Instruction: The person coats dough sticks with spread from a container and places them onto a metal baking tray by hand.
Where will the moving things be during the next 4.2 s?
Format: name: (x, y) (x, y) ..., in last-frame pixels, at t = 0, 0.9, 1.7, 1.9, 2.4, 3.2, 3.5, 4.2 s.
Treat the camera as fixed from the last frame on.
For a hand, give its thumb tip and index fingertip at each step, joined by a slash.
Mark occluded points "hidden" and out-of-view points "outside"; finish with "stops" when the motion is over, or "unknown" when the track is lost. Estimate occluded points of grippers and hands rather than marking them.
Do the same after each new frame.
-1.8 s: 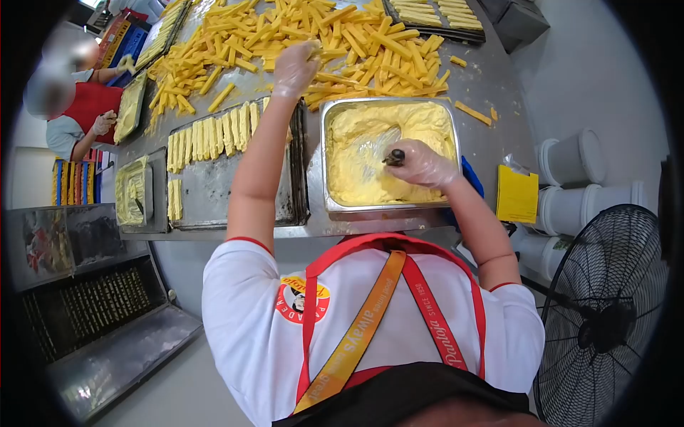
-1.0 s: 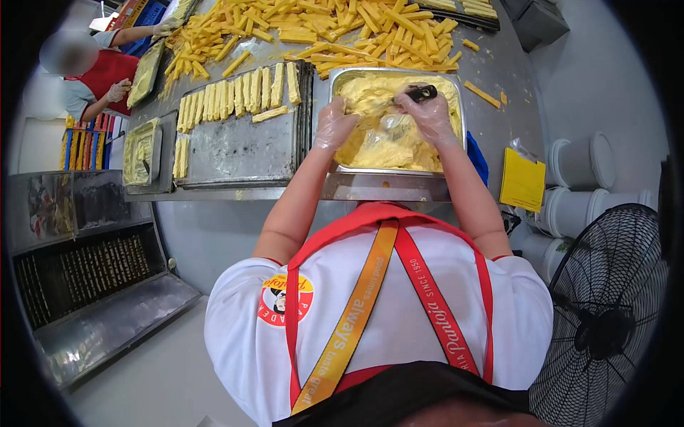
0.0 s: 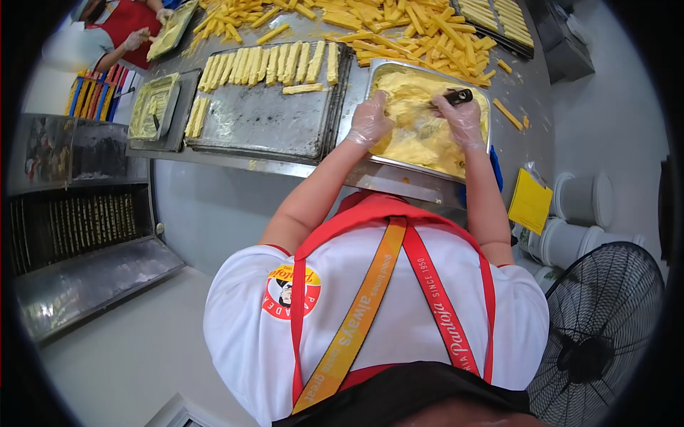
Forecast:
black-handled spatula: (452, 99) (448, 105) (451, 97) (440, 101) (468, 87) (468, 101) (466, 102) (464, 87)
yellow dough stick: (404, 107) (208, 115) stops
yellow dough stick: hidden hidden hidden (401, 7) (419, 82) (413, 102) (411, 107) (397, 106)
left hand: (392, 117)/(384, 104) (206, 131)/(197, 129) (407, 36)/(404, 28) (408, 28)/(404, 19) (398, 78)/(398, 63) (395, 108)/(391, 93) (393, 112)/(388, 104) (373, 115)/(374, 103)
right hand: (441, 97)/(442, 100) (433, 103)/(437, 105) (444, 99)/(447, 94) (437, 104)/(439, 101) (460, 91)/(465, 85) (458, 100)/(459, 103) (455, 101)/(460, 102) (451, 92)/(456, 97)

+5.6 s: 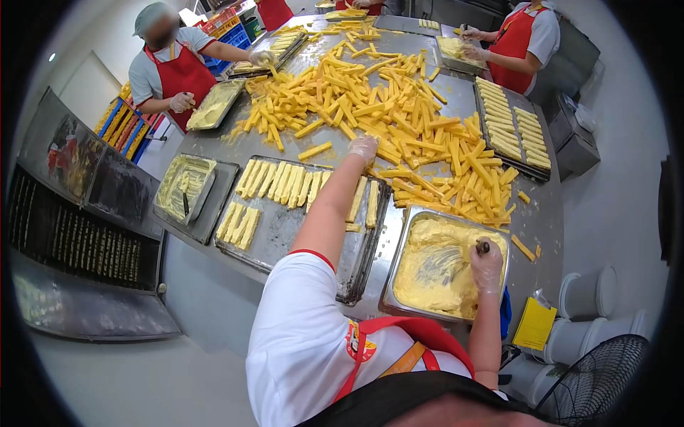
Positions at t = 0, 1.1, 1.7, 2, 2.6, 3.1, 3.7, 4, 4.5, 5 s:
black-handled spatula: (481, 249) (476, 258) (456, 270) (457, 270) (458, 271) (405, 287) (409, 270) (416, 276) (426, 287) (418, 286)
yellow dough stick: (383, 153) (354, 170) (305, 211) (301, 202) (300, 205) (308, 206) (315, 209) (318, 207) (314, 207) (308, 205)
left hand: (372, 148)/(373, 146) (340, 187)/(330, 170) (303, 231)/(296, 224) (300, 228)/(296, 225) (300, 225)/(294, 225) (303, 223)/(298, 221) (315, 229)/(308, 222) (315, 229)/(312, 221) (311, 226)/(307, 223) (308, 228)/(301, 226)
right hand: (470, 250)/(474, 248) (470, 250)/(473, 252) (462, 238)/(459, 255) (465, 235)/(463, 253) (461, 234)/(462, 249) (398, 274)/(403, 285) (401, 260)/(409, 263) (405, 279)/(412, 273) (415, 292)/(415, 292) (411, 292)/(412, 286)

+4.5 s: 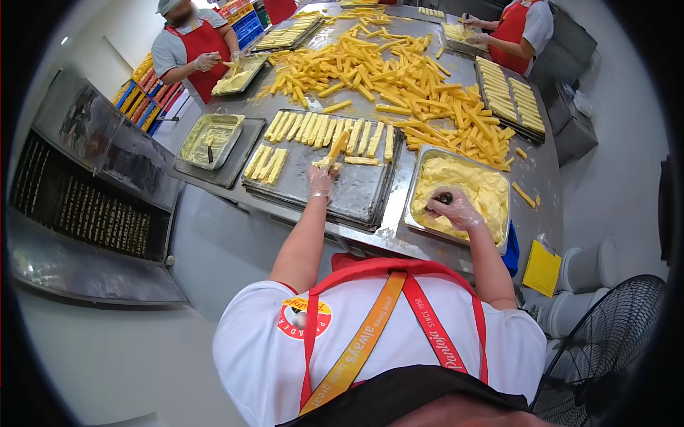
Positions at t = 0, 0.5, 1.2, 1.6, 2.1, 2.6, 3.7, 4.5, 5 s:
black-handled spatula: (441, 200) (433, 201) (457, 170) (447, 180) (434, 199) (464, 187) (449, 161) (443, 185) (462, 190)
yellow dough stick: (337, 148) (331, 148) (332, 148) (333, 148) (333, 148) (334, 147) (332, 148) (315, 143) (382, 136)
left hand: (334, 166)/(330, 163) (331, 169)/(324, 166) (327, 165)/(321, 163) (330, 164)/(324, 164) (330, 165)/(324, 163) (330, 164)/(325, 164) (328, 165)/(323, 164) (311, 160)/(313, 158) (368, 157)/(365, 146)
right hand: (431, 204)/(432, 205) (428, 206)/(428, 202) (454, 173)/(456, 172) (444, 183)/(444, 181) (431, 203)/(432, 203) (459, 190)/(460, 190) (448, 160)/(451, 163) (443, 187)/(444, 184) (459, 192)/(464, 191)

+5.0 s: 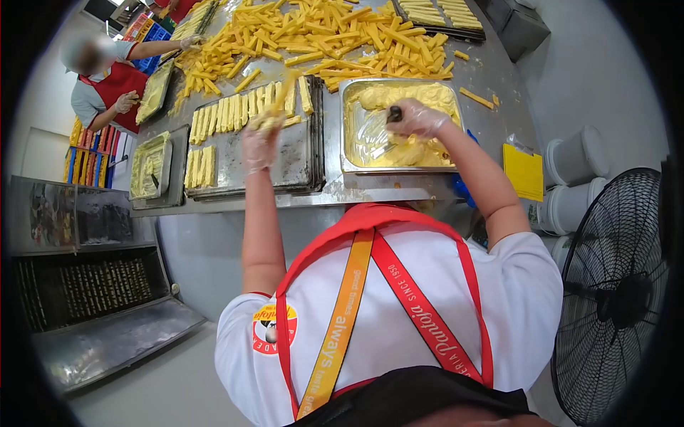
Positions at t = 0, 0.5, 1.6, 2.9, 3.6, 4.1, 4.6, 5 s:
black-handled spatula: (393, 115) (423, 91) (419, 90) (417, 86) (421, 97) (390, 115) (398, 112) (421, 100)
yellow dough stick: (282, 94) (370, 122) (372, 120) (370, 117) (221, 157) (215, 155) (217, 165) (217, 165)
left hand: (275, 123)/(270, 112) (357, 127)/(352, 108) (359, 127)/(353, 121) (353, 126)/(349, 106) (221, 175)/(215, 173) (228, 161)/(216, 160) (296, 84)/(285, 68) (291, 64)/(288, 60)
right hand: (391, 119)/(397, 116) (413, 97)/(418, 97) (405, 93)/(407, 95) (403, 90)/(407, 91) (406, 98)/(409, 101) (384, 116)/(388, 114) (394, 113)/(397, 112) (413, 102)/(416, 103)

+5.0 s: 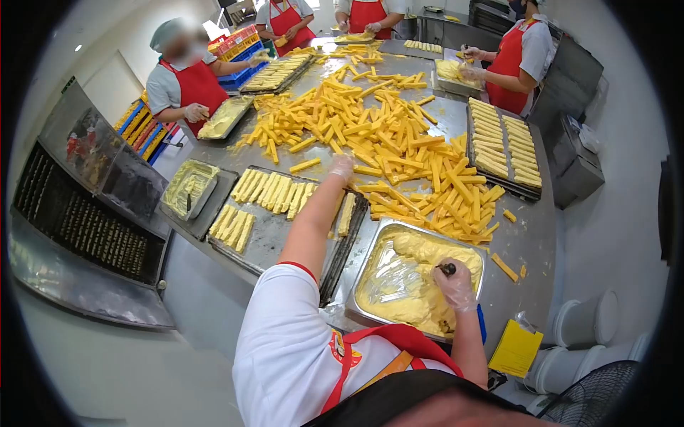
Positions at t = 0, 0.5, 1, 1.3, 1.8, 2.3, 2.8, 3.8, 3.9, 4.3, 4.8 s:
black-handled spatula: (446, 270) (404, 282) (448, 262) (419, 287) (448, 260) (436, 265) (445, 263) (448, 261) (446, 262) (437, 259) (396, 291)
yellow dough stick: (366, 171) (366, 165) (391, 260) (389, 273) (399, 263) (397, 265) (398, 269) (371, 268) (328, 251) (252, 234) (255, 231)
left hand: (349, 171)/(349, 164) (351, 163)/(351, 155) (368, 259)/(374, 248) (369, 273)/(376, 262) (382, 267)/(384, 247) (379, 269)/(377, 257) (380, 274)/(380, 259) (346, 277)/(346, 269) (307, 268)/(306, 260) (243, 252)/(239, 250) (248, 243)/(234, 235)
right hand: (437, 270)/(440, 272) (405, 279)/(408, 277) (431, 266)/(434, 267) (413, 292)/(416, 292) (436, 257)/(438, 257) (427, 264)/(428, 262) (434, 264)/(434, 265) (438, 263)/(442, 266) (436, 262)/(441, 266) (429, 262)/(433, 263) (393, 294)/(395, 289)

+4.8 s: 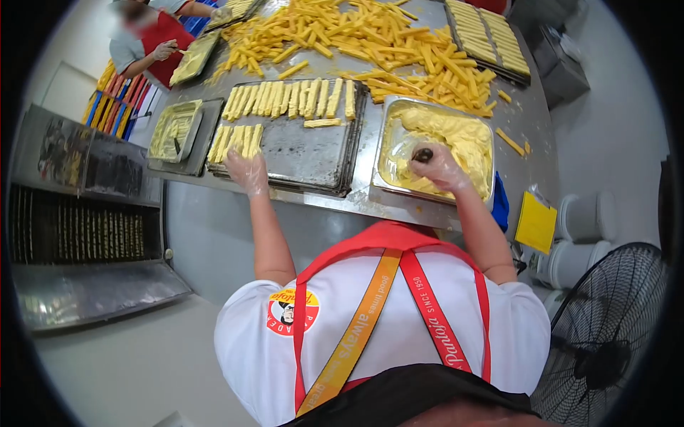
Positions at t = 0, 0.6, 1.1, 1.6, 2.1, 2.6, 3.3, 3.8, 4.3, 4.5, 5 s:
black-handled spatula: (421, 156) (448, 139) (451, 143) (428, 144) (437, 142) (467, 126) (473, 123) (470, 128) (470, 122) (461, 126) (468, 130)
yellow dough stick: hidden hidden hidden (376, 58) (376, 62) (359, 51) (414, 141) (423, 141) (424, 139) (419, 142) (420, 145)
left hand: (253, 150)/(237, 145) (376, 91)/(372, 69) (379, 69)/(385, 60) (360, 49)/(361, 47) (362, 52)/(366, 51) (348, 50)/(353, 43) (400, 143)/(401, 135) (403, 147)/(402, 125) (405, 149)/(401, 126) (403, 151)/(400, 126) (405, 154)/(398, 131)
right hand: (420, 159)/(420, 154) (441, 142)/(443, 141) (447, 146)/(449, 138) (421, 143)/(424, 137) (431, 141)/(435, 137) (450, 134)/(453, 133) (463, 128)/(467, 130) (458, 128)/(459, 125) (457, 123)/(458, 122) (454, 126)/(456, 129) (456, 132)/(457, 129)

